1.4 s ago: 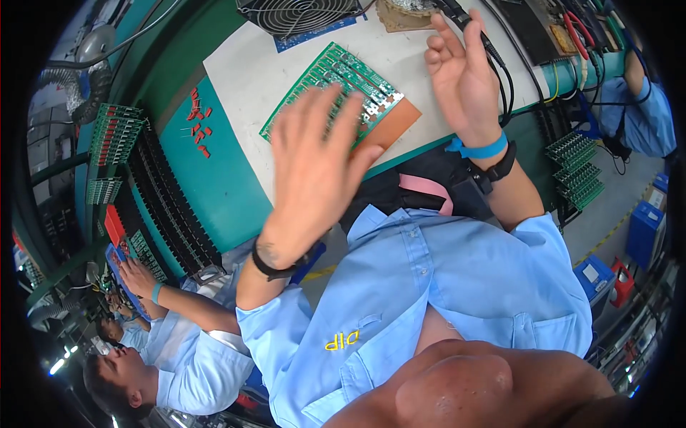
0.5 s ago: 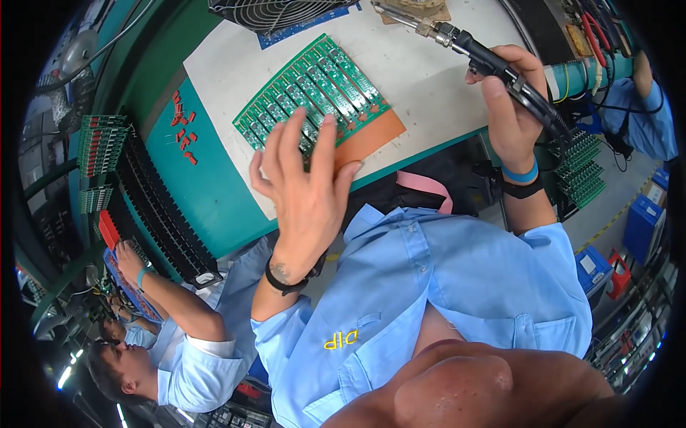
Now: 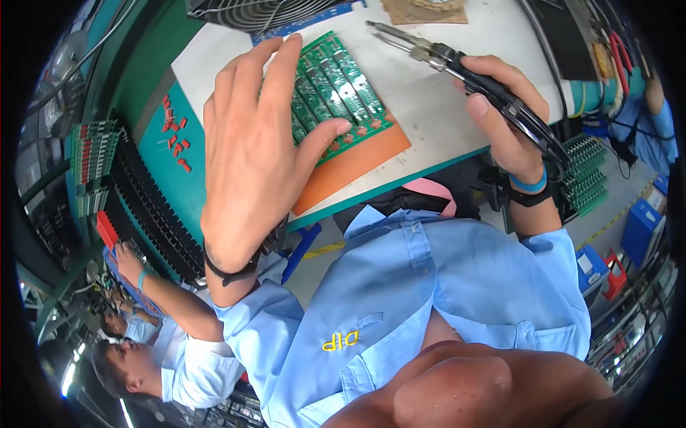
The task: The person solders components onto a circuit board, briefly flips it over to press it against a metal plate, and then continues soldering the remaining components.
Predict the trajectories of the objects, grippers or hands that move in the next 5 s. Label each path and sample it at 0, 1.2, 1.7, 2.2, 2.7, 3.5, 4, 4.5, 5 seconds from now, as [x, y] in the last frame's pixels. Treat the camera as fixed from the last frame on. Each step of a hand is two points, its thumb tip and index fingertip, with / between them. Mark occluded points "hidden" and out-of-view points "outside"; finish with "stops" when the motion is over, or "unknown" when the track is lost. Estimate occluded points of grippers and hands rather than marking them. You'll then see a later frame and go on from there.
black soldering iron: [477, 83] [482, 83] [477, 97] [469, 99] [468, 99] [506, 79] [460, 106] [458, 102] [462, 107]
left hand: [326, 130]/[298, 43] [356, 101]/[316, 35] [371, 92]/[333, 39] [365, 91]/[336, 38] [366, 91]/[335, 38] [364, 89]/[331, 36] [350, 96]/[321, 48] unknown
right hand: [470, 103]/[464, 58] [465, 90]/[462, 55] [461, 123]/[461, 78] [460, 122]/[454, 84] [458, 127]/[455, 84] [492, 112]/[509, 60] [453, 131]/[445, 92] [453, 129]/[442, 91] [460, 140]/[455, 100]

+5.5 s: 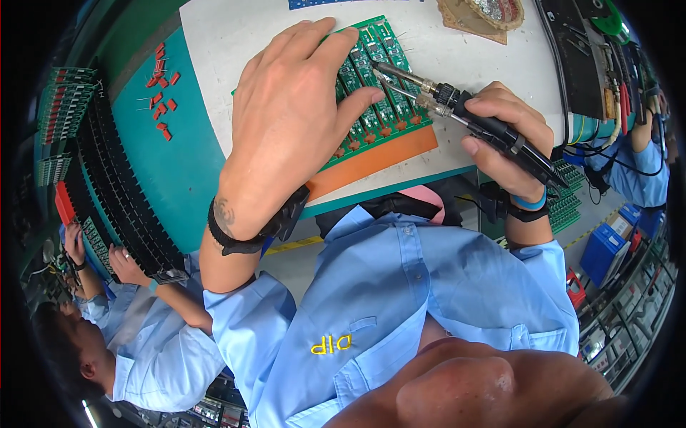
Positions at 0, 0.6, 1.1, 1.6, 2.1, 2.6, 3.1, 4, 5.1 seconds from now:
orange backing plate: [373, 162] [370, 162] [371, 162] [370, 162] [373, 164] [374, 165] [374, 166] [359, 163] hidden
black soldering iron: [475, 118] [485, 126] [476, 126] [542, 82] [482, 128] [463, 130] [478, 137] [534, 124] [464, 158]
left hand: [366, 89]/[347, 33] [365, 87]/[347, 32] [369, 88]/[351, 33] [370, 90]/[349, 35] [354, 97]/[339, 41] unknown
right hand: [464, 140]/[465, 103] [471, 147]/[476, 111] [463, 146]/[467, 108] [515, 108]/[541, 75] [468, 151]/[473, 118] [455, 148]/[453, 115] [467, 156]/[470, 122] [507, 103]/[524, 75] [457, 173]/[454, 145]

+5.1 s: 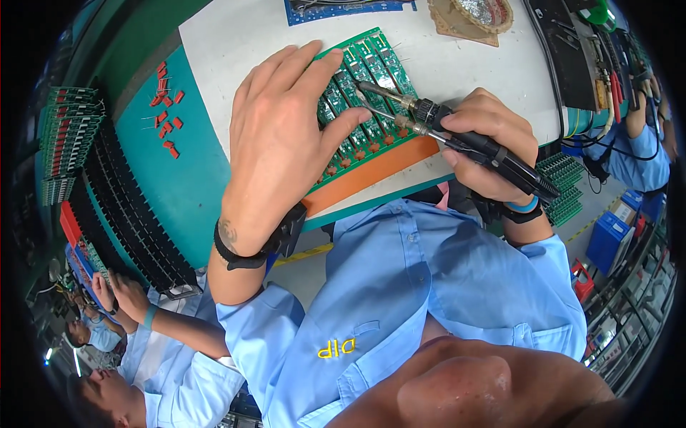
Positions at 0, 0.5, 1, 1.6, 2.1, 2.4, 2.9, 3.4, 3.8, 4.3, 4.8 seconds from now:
black soldering iron: [456, 134] [472, 133] [507, 113] [449, 127] [452, 128] [453, 132] [441, 130] [437, 132] [460, 141] [436, 139] [434, 144]
right hand: [451, 150]/[445, 121] [459, 154]/[457, 119] [497, 137]/[519, 100] [438, 150]/[436, 109] [440, 152]/[441, 114] [439, 154]/[440, 118] [430, 156]/[429, 116] [429, 152]/[425, 119] [448, 167]/[452, 135] [426, 161]/[424, 126] [422, 160]/[418, 128]

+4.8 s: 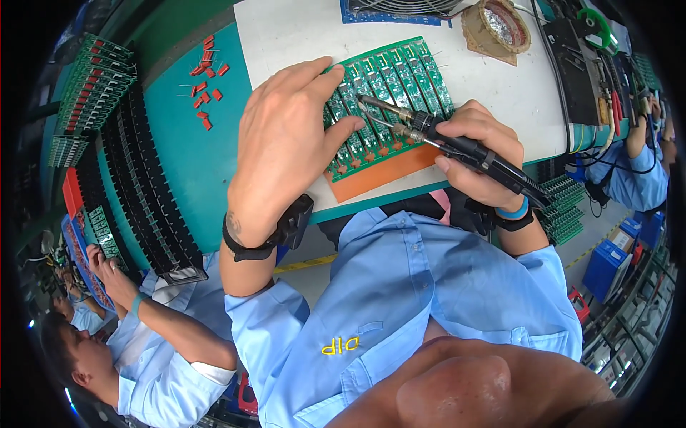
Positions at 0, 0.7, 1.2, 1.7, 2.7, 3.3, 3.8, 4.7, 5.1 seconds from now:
black soldering iron: [452, 143] [537, 98] [531, 105] [486, 127] [477, 127] [445, 140] [443, 138] [440, 140] [435, 137]
right hand: [440, 160]/[440, 126] [521, 106]/[535, 83] [514, 111]/[530, 89] [468, 137]/[478, 111] [468, 150]/[473, 116] [437, 160]/[433, 125] [432, 159]/[430, 124] [427, 160]/[424, 124] [423, 156]/[418, 121]

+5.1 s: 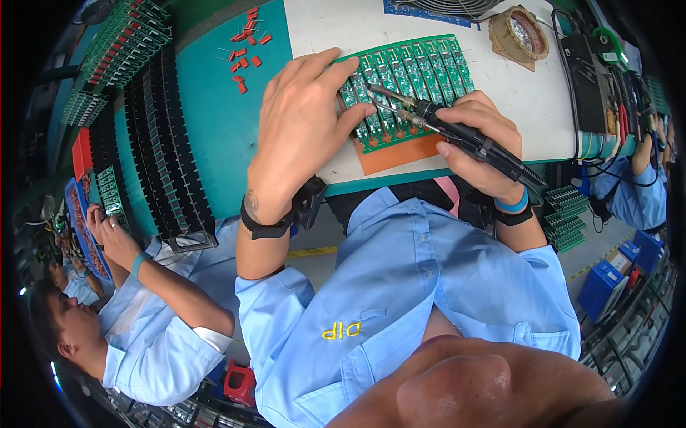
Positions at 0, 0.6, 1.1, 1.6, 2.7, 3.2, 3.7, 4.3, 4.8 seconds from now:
black soldering iron: [454, 129] [464, 134] [450, 135] [448, 133] [534, 113] [438, 132] [437, 132] [456, 133] [451, 134]
right hand: [442, 146]/[440, 112] [450, 149]/[450, 114] [434, 150]/[433, 116] [435, 149]/[433, 113] [528, 134]/[538, 99] [430, 148]/[426, 111] [428, 150]/[425, 112] [445, 146]/[445, 110] [441, 149]/[437, 115]

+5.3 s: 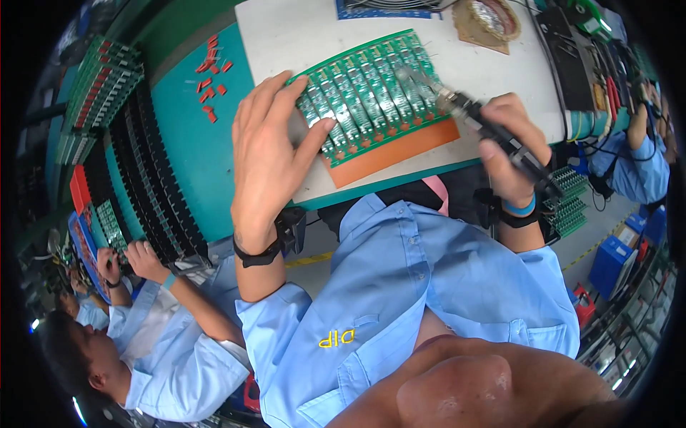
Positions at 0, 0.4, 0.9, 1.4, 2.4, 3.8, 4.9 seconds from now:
green circuit board panel: [369, 94] [369, 93] [361, 92] [353, 92] [350, 97] [355, 98] hidden
orange backing plate: [396, 151] [390, 148] [354, 161] [350, 153] [330, 157] [277, 95] hidden
black soldering iron: [485, 123] [532, 96] [519, 94] [519, 95] [514, 98] [495, 167] [484, 168]
left hand: [326, 123]/[304, 83] [318, 121]/[291, 82] [436, 177]/[451, 136] [422, 192]/[432, 154] [408, 187]/[410, 169] [372, 144]/[398, 99] unknown
right hand: [479, 145]/[482, 109] [521, 96]/[530, 75] [506, 95]/[515, 70] [506, 99]/[517, 74] [507, 115]/[513, 85] [483, 189]/[490, 158] [474, 183]/[479, 161]

